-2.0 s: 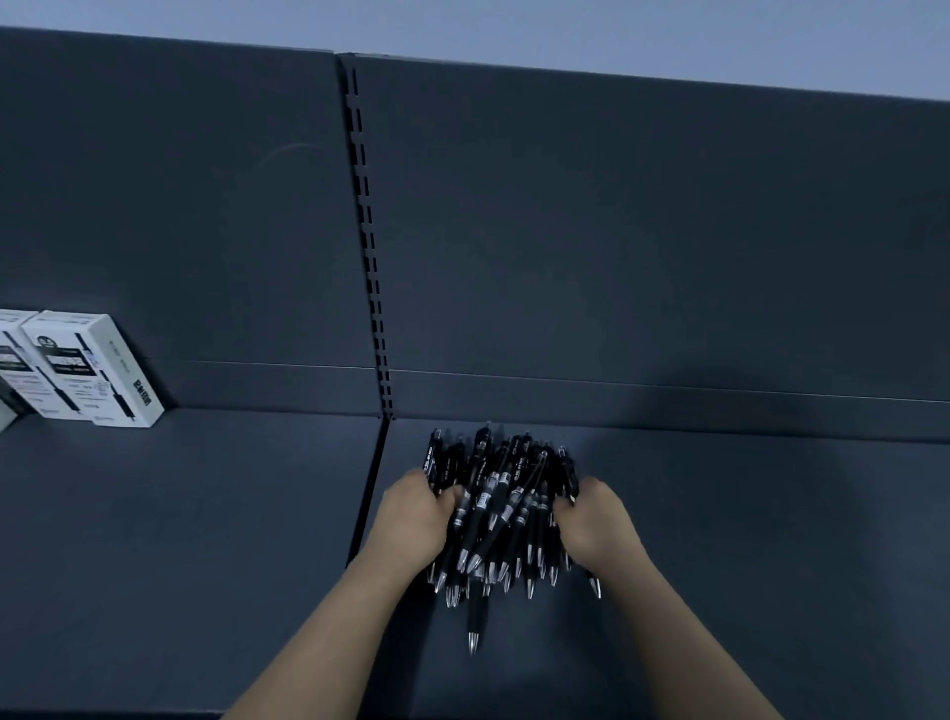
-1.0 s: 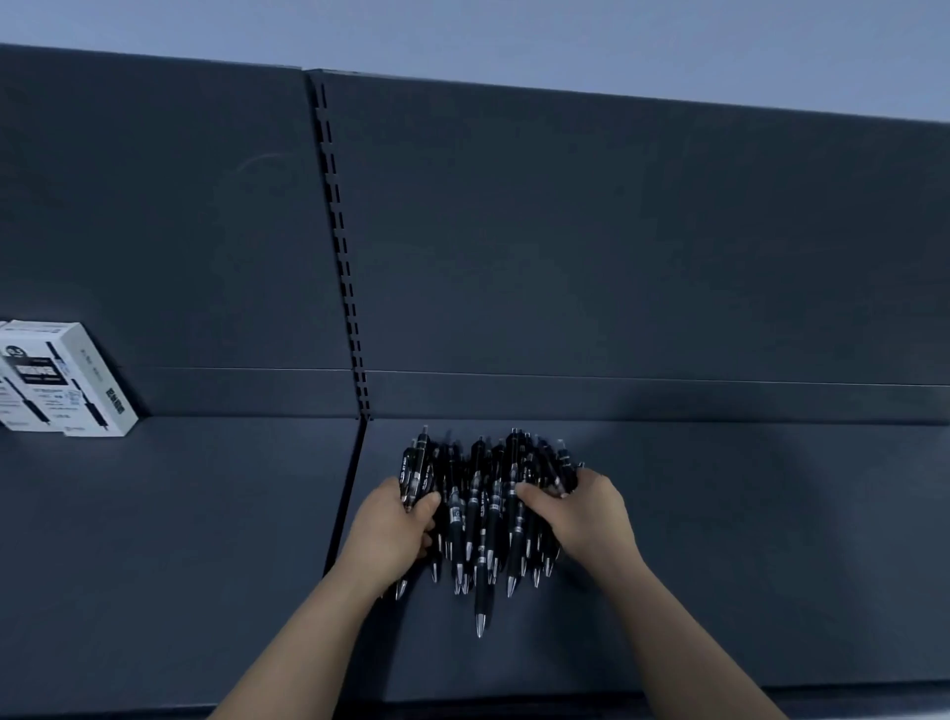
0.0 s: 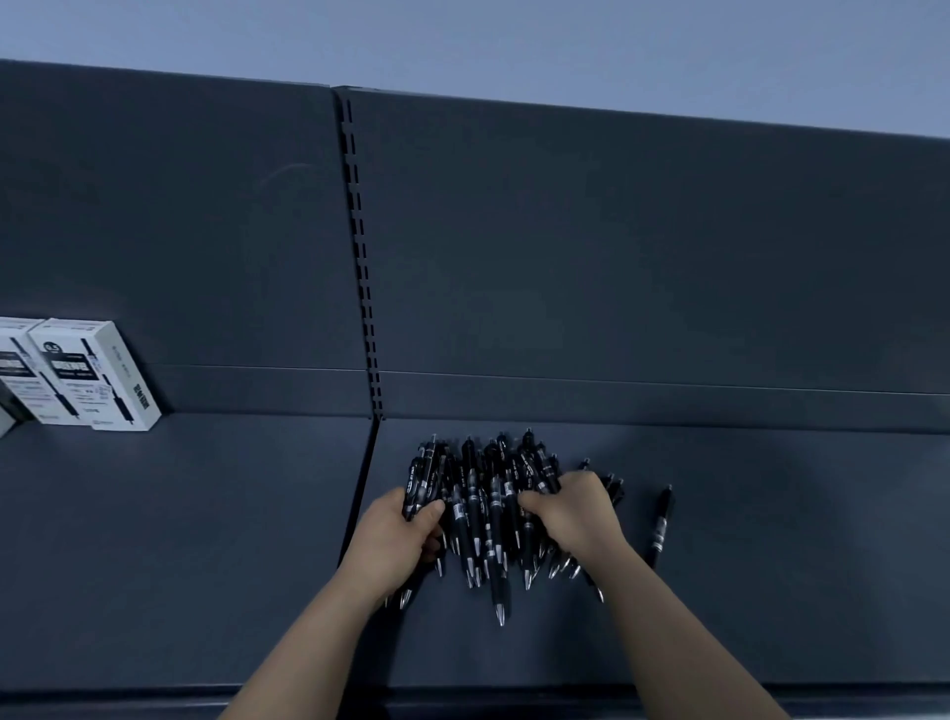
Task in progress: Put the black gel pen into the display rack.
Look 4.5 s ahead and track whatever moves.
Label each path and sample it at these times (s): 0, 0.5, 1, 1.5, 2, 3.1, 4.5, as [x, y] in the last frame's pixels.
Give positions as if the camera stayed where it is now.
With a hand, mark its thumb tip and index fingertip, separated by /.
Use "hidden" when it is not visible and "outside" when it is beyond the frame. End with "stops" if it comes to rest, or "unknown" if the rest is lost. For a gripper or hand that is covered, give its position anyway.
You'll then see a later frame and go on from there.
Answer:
bunch of black gel pens: [417, 512] [375, 495] outside outside outside outside outside
bunch of black gel pens: [543, 490] [535, 454] [172, 463] outside outside hidden hidden
left hand: [437, 498]/[427, 514] [396, 474]/[392, 488] outside outside outside outside outside
right hand: [524, 501]/[559, 500] [518, 442]/[505, 460] [154, 443]/[137, 457] outside outside outside outside

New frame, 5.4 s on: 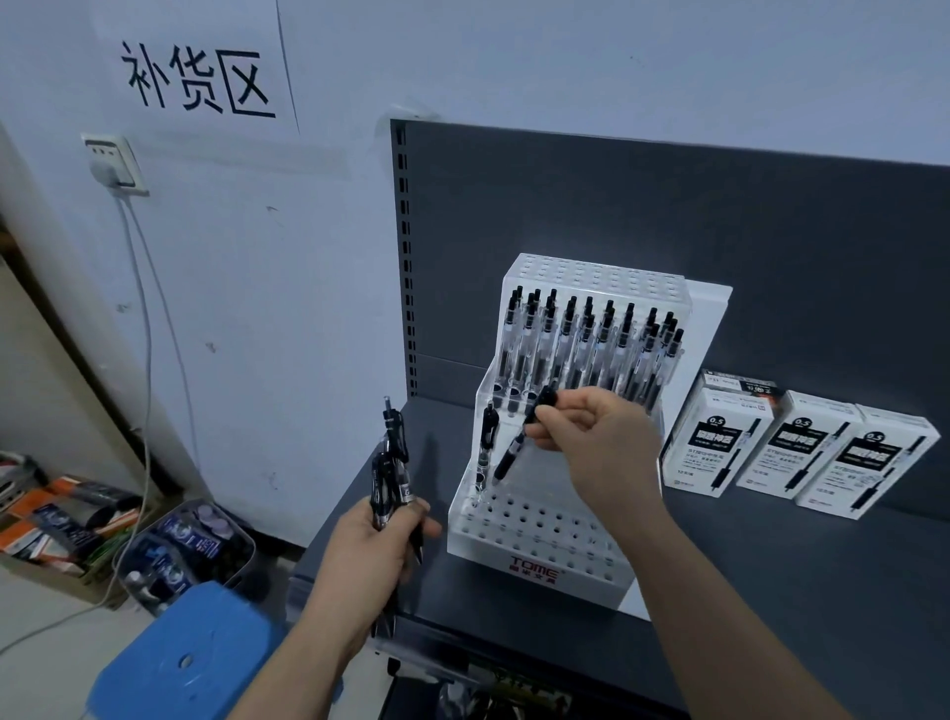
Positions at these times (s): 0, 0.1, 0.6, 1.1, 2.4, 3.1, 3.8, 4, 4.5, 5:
bunch of black gel pens: [392, 497] [392, 498] [392, 504] [396, 502] [413, 518] [413, 498] [452, 514] [472, 516] hidden hidden
black gel pen: [524, 434] [521, 430] [512, 427] [501, 452] stops
black gel pen: hidden hidden hidden hidden hidden [570, 434] [536, 455] stops
black gel pen: hidden hidden hidden hidden hidden hidden hidden hidden [582, 436] [558, 462]
black gel pen: hidden hidden hidden hidden hidden hidden hidden hidden [449, 491] [459, 510]
left hand: [417, 501]/[428, 520] [411, 507]/[423, 512] [416, 501]/[423, 508] [427, 504]/[429, 506] [438, 495]/[459, 531] [429, 500]/[434, 501] [481, 500]/[489, 520] [501, 507]/[509, 530] [475, 486]/[495, 487] [464, 496]/[486, 509]
right hand: [541, 411]/[544, 402] [536, 404]/[539, 392] [525, 397]/[526, 398] [505, 433]/[511, 446] [518, 454]/[525, 474] [588, 413]/[584, 417] [525, 456]/[535, 483] [514, 458]/[519, 470] [616, 420]/[611, 433] [562, 433]/[576, 455]

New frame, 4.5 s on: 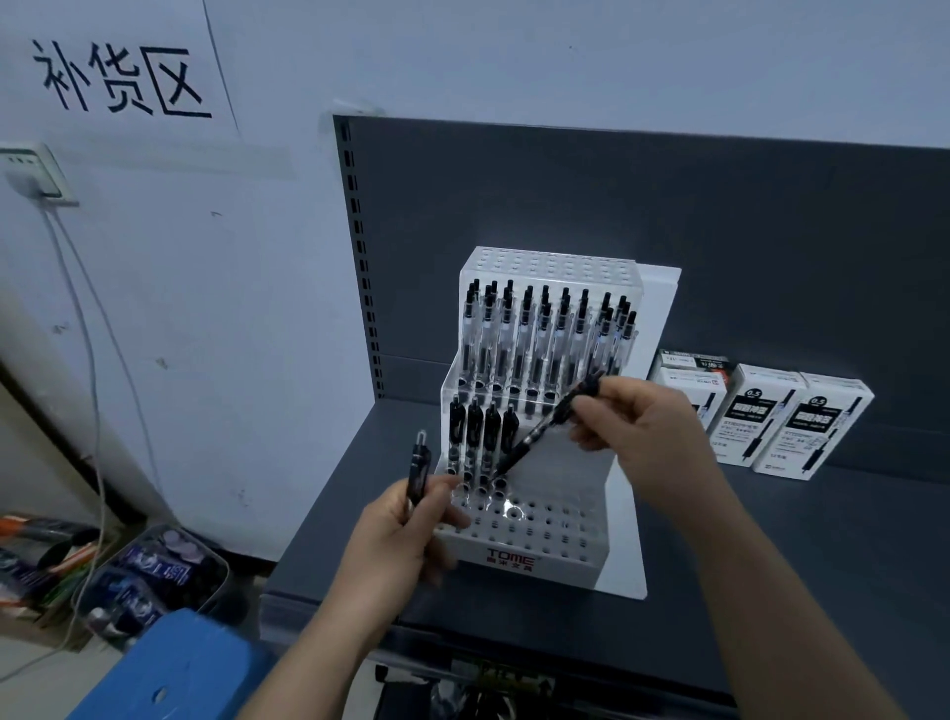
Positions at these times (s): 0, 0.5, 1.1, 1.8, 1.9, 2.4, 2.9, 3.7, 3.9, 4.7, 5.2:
black gel pen: [546, 423] [525, 450] stops
black gel pen: [417, 490] [429, 507] [481, 524] [561, 427] [558, 427] [543, 455] stops
left hand: [444, 483]/[464, 481] [435, 493]/[458, 504] [491, 518]/[489, 498] [447, 499]/[449, 478] [447, 501]/[449, 479] [460, 500]/[460, 484] [605, 516]/[591, 504] outside outside outside outside
right hand: [577, 405]/[574, 418] [528, 422]/[542, 443] [486, 472]/[490, 469] [567, 399]/[570, 399] [564, 399]/[567, 399] [541, 442]/[554, 456] [673, 513]/[683, 474] outside outside outside outside

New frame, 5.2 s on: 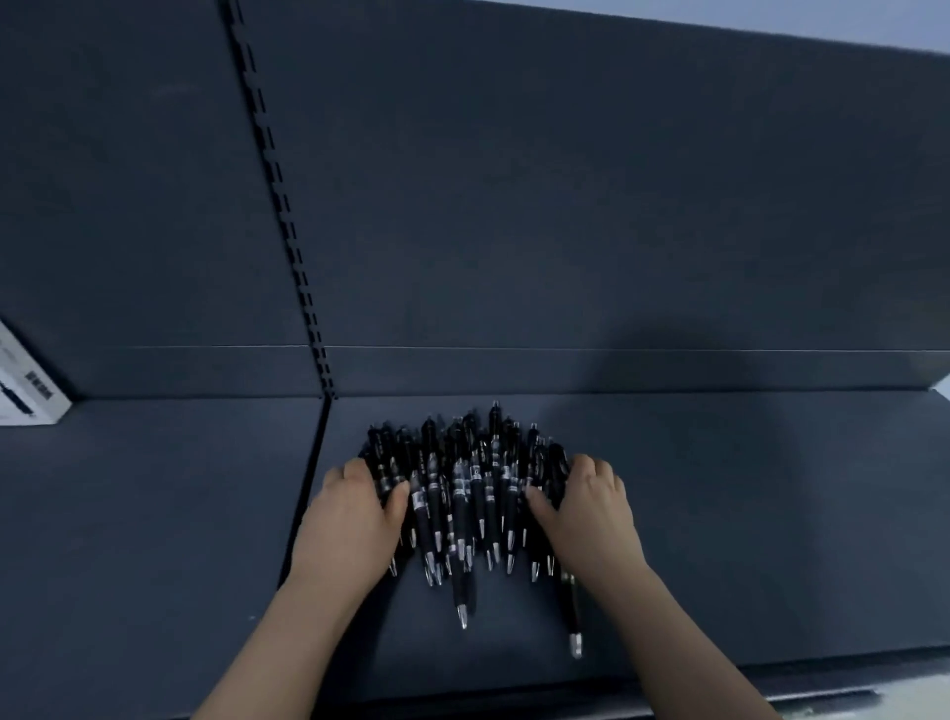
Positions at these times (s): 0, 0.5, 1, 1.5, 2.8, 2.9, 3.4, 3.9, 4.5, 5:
black gel pen: [568, 586] [577, 600] [585, 570] hidden hidden hidden hidden hidden hidden hidden
bunch of black gel pens: hidden [407, 479] [401, 471] [356, 456] outside outside outside outside outside outside
bunch of black gel pens: hidden [564, 510] [584, 501] [528, 445] outside hidden hidden hidden hidden hidden
left hand: [402, 478]/[367, 479] [434, 460]/[405, 489] [421, 464]/[405, 488] [380, 455]/[365, 494] outside outside outside outside outside outside
right hand: [530, 479]/[568, 465] [546, 492]/[580, 507] [565, 464]/[594, 494] [500, 412]/[541, 450] outside outside outside outside outside outside

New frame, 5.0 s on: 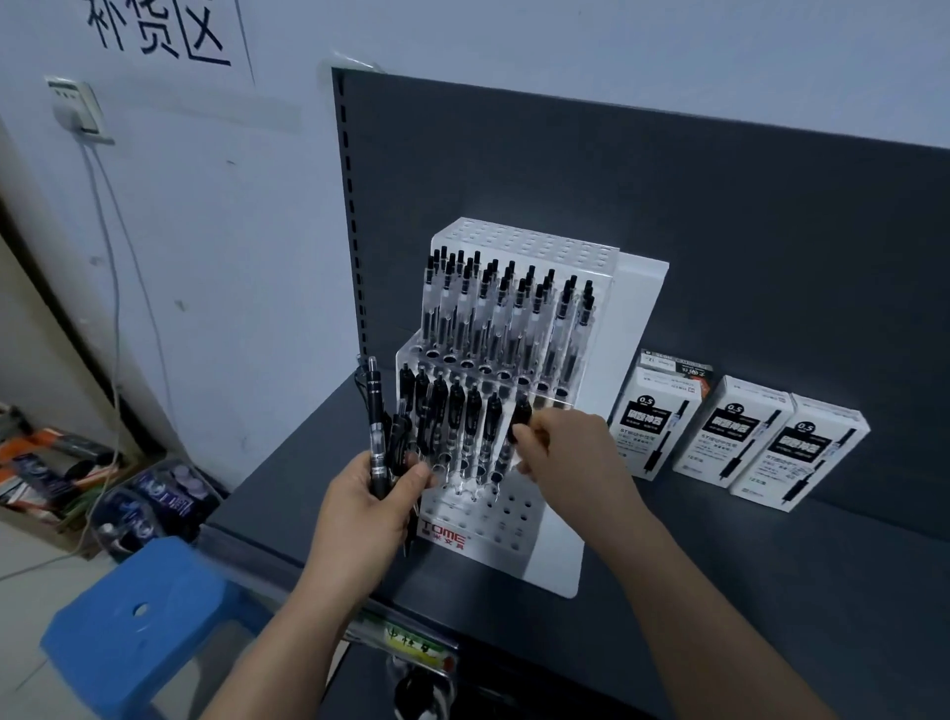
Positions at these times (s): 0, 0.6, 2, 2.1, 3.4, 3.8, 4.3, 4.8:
bunch of black gel pens: [386, 453] [395, 460] [429, 487] [444, 487] [411, 483] [402, 461] [293, 418] [286, 414]
black gel pen: hidden hidden hidden hidden hidden [446, 450] [413, 390] [394, 411]
left hand: [420, 459]/[420, 456] [433, 468]/[433, 465] [472, 502]/[464, 493] [482, 510]/[473, 505] [441, 490]/[441, 481] [435, 478]/[439, 474] [309, 431]/[308, 443] [292, 430]/[316, 431]
right hand: [519, 417]/[532, 455] [510, 416]/[533, 452] [526, 436]/[559, 478] [523, 436]/[535, 475] [529, 434]/[559, 464] [448, 445]/[448, 446] [429, 379]/[430, 377] [400, 394]/[408, 410]

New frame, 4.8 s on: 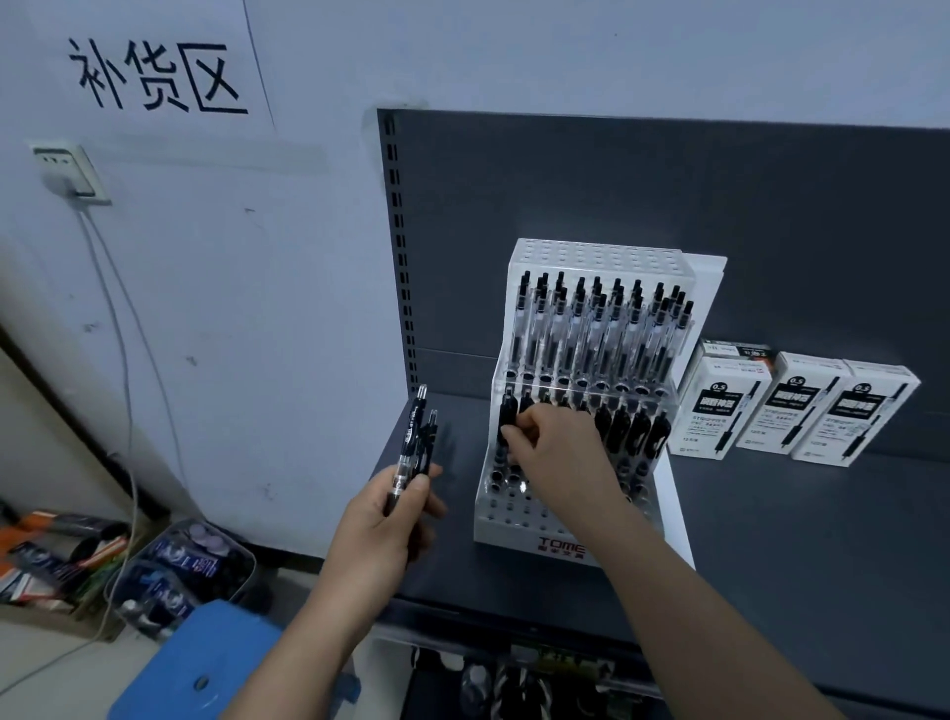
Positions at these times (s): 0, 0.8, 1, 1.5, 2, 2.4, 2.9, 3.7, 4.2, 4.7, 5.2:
black gel pen: hidden [535, 442] [559, 421] [523, 440] [523, 438] [522, 437] [522, 437] [522, 437] hidden hidden hidden
black gel pen: hidden [453, 460] [432, 458] [445, 464] [494, 461] [578, 427] [541, 443] [564, 442] hidden hidden hidden
left hand: [421, 475]/[444, 472] [463, 485]/[482, 481] [428, 471]/[450, 493] [436, 487]/[458, 496] [479, 492]/[487, 488] [456, 506]/[456, 480] [449, 519]/[449, 496] [765, 553]/[739, 525] outside outside outside
right hand: [508, 421]/[514, 435] [569, 410]/[561, 416] [575, 396]/[579, 416] [522, 414]/[545, 444] [504, 436]/[508, 451] [589, 405]/[589, 409] [541, 437]/[549, 453] [874, 594]/[886, 564] outside outside outside

